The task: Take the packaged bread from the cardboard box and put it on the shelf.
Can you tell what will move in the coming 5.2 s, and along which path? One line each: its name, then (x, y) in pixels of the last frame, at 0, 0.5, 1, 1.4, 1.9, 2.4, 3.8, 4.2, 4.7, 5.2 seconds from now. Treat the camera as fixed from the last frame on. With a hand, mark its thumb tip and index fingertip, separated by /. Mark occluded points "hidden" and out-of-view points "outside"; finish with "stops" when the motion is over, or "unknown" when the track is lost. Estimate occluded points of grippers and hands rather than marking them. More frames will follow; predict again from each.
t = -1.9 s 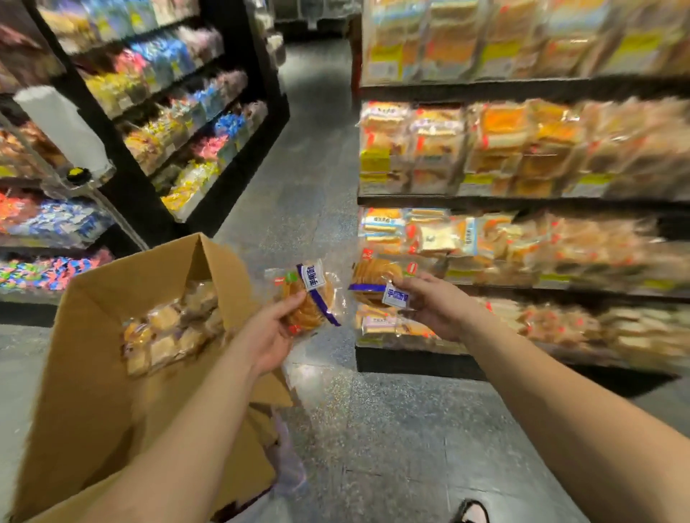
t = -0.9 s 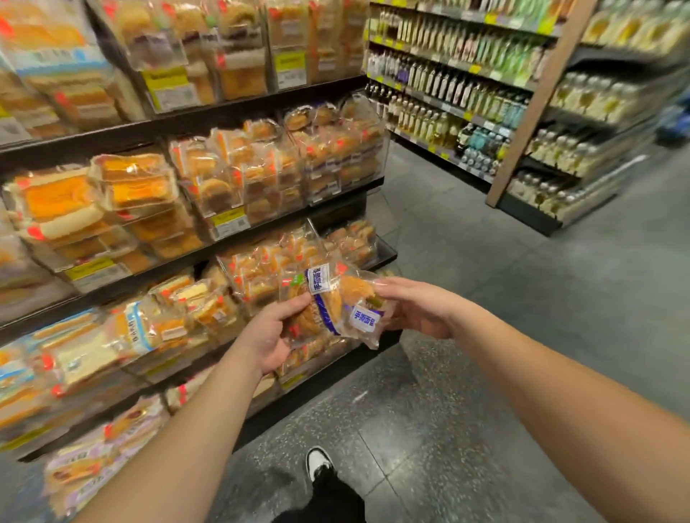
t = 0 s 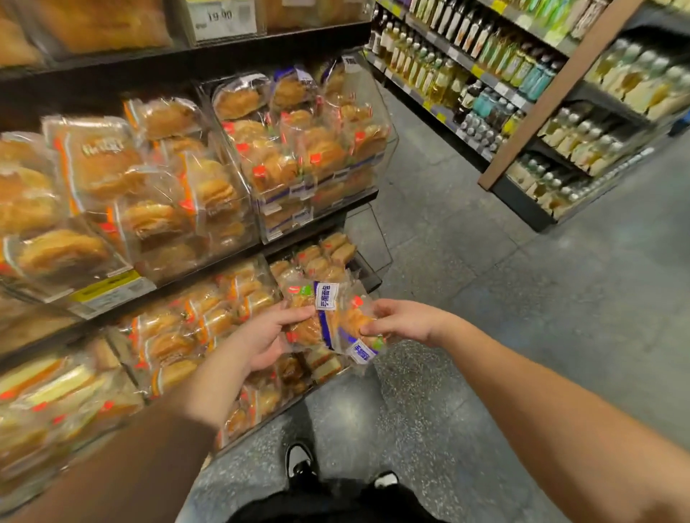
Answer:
packaged bread with purple stripe: (314, 315) (312, 290) (325, 281) (326, 282) (326, 279) (327, 265) (364, 268) (367, 269) (363, 274) (361, 274)
packaged bread with purple stripe: (359, 327) (371, 258) (361, 257) (348, 266) (345, 269) (349, 266) stops
left hand: (316, 313)/(318, 305) (329, 282)/(290, 279) (327, 280)/(318, 287) (333, 275)/(309, 280) (332, 274)/(315, 275) (328, 272)/(325, 266) (358, 274)/(352, 269) (364, 271)/(355, 268) (364, 275)/(353, 271) (358, 279)/(349, 274)
right hand: (360, 335)/(359, 325) (367, 252)/(385, 249) (359, 255)/(359, 247) (363, 256)/(354, 253) (366, 256)/(344, 252) (361, 249)/(349, 247) (371, 259)/(367, 258) (375, 259)/(376, 252) (379, 264)/(375, 263) (376, 265)/(370, 263)

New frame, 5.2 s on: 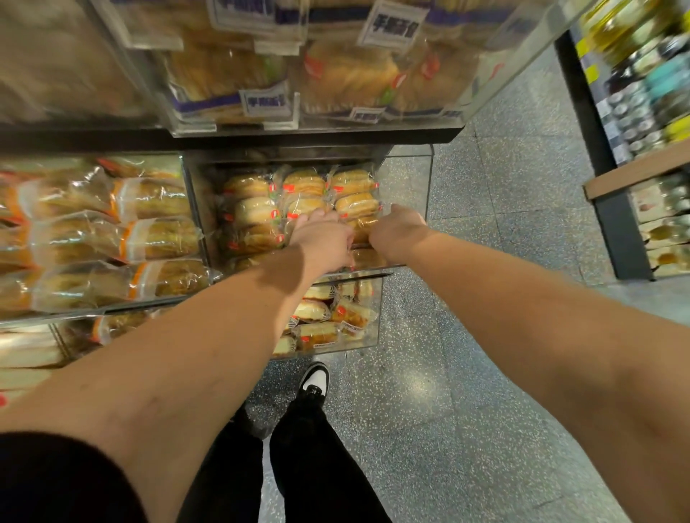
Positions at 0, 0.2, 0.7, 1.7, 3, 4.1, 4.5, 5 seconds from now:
left hand: (357, 260)/(350, 246) (352, 262)/(348, 246) (235, 305)/(239, 277) unknown
right hand: (396, 250)/(390, 242) (391, 234)/(385, 227) (351, 344)/(365, 299) unknown

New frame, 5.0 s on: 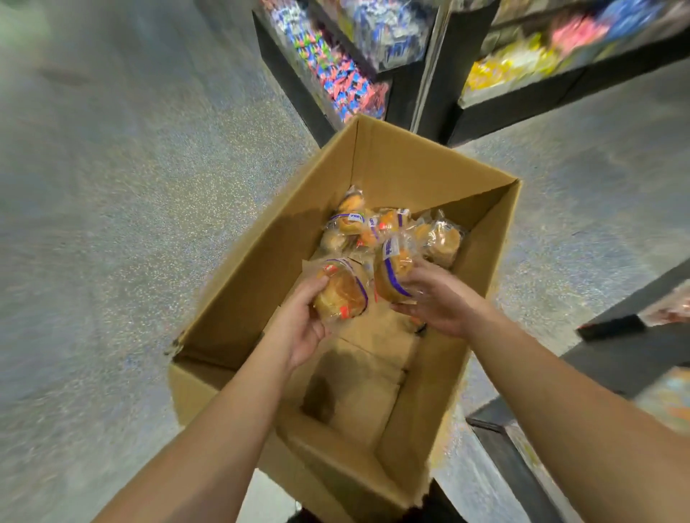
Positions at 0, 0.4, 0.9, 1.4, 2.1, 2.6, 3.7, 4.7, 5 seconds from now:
packaged bread with purple stripe: (340, 289) (363, 384) outside hidden hidden hidden outside outside outside
packaged bread with purple stripe: (396, 267) (437, 399) outside hidden hidden hidden hidden outside outside
left hand: (329, 281)/(336, 279) (387, 383)/(369, 338) outside unknown
right hand: (395, 283)/(386, 260) (402, 412)/(416, 349) outside unknown

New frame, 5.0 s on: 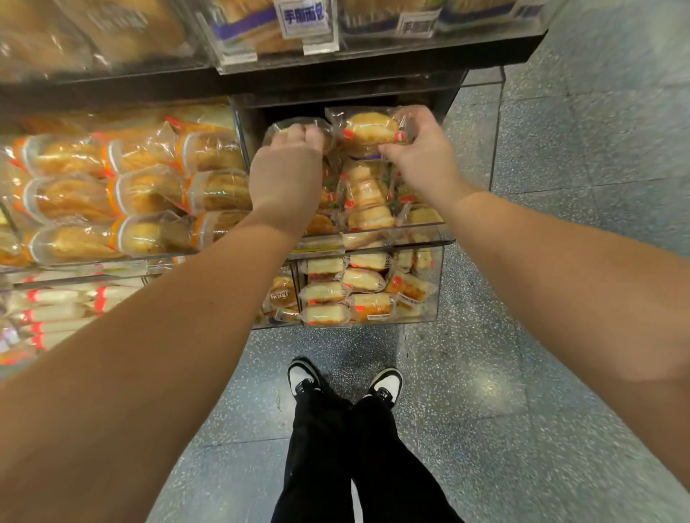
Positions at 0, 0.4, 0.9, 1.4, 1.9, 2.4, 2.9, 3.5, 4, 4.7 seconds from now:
packaged bread with purple stripe: (299, 134) (301, 122) (297, 121) (290, 118) (285, 135) (285, 135) (285, 135) hidden hidden hidden
packaged bread with purple stripe: (370, 130) (376, 119) (353, 125) (353, 123) (356, 131) (356, 131) (356, 131) hidden hidden hidden
left hand: (289, 164)/(302, 121) (302, 158)/(294, 104) (302, 157)/(285, 102) (322, 170)/(299, 119) (338, 180)/(332, 157) (9, 424)/(30, 336) unknown
right hand: (379, 145)/(394, 115) (384, 124)/(411, 100) (360, 126)/(380, 110) (368, 132)/(381, 123) (382, 179)/(408, 140) (201, 449)/(260, 313) unknown

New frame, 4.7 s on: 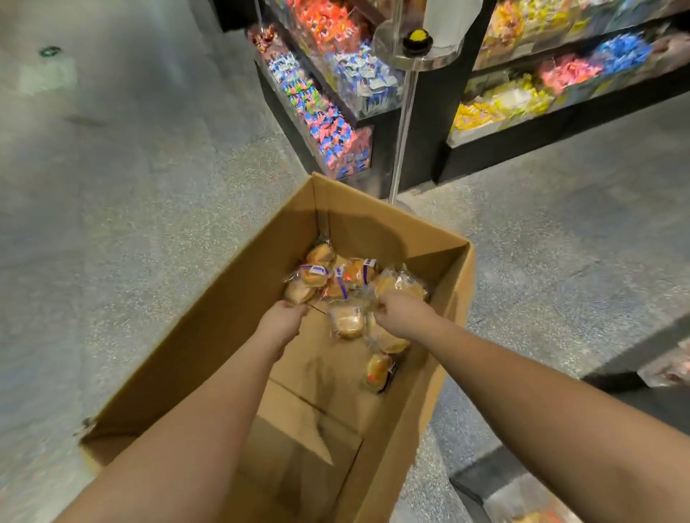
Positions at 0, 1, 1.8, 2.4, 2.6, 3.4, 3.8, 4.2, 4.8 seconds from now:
packaged bread with purple stripe: (314, 274) (323, 281) (307, 300) (284, 388) (258, 509) hidden hidden hidden hidden
packaged bread with purple stripe: (360, 272) (352, 281) (344, 298) (356, 392) (359, 511) hidden hidden hidden hidden
left hand: (303, 305)/(301, 312) (319, 284)/(316, 266) (319, 305)/(295, 293) (282, 410)/(295, 376) outside/(282, 464) unknown
right hand: (378, 311)/(380, 313) (363, 276)/(367, 269) (340, 299)/(353, 286) (335, 391)/(342, 374) (338, 511)/(348, 477) unknown

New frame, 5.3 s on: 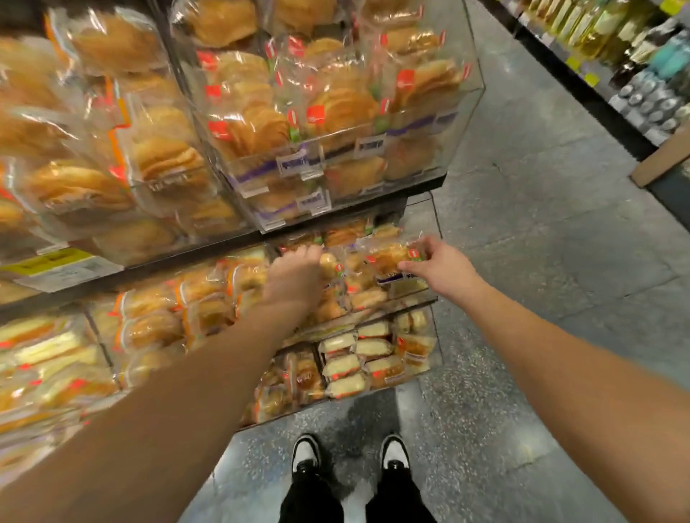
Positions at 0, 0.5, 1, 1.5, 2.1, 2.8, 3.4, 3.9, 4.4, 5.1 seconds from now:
packaged bread with purple stripe: (323, 265) (318, 257) (314, 258) (305, 263) (307, 260) (296, 281) hidden hidden hidden hidden
packaged bread with purple stripe: (394, 259) (374, 247) (356, 250) (350, 251) (353, 249) (346, 265) hidden hidden hidden hidden
left hand: (318, 271)/(318, 252) (308, 263)/(316, 240) (304, 266)/(306, 236) (320, 291)/(314, 264) (324, 292)/(313, 260) (242, 344)/(236, 325) outside unknown
right hand: (399, 263)/(410, 248) (380, 251)/(386, 238) (361, 254)/(365, 235) (351, 256)/(356, 238) (358, 258)/(378, 232) (318, 302)/(332, 279) outside outside outside outside

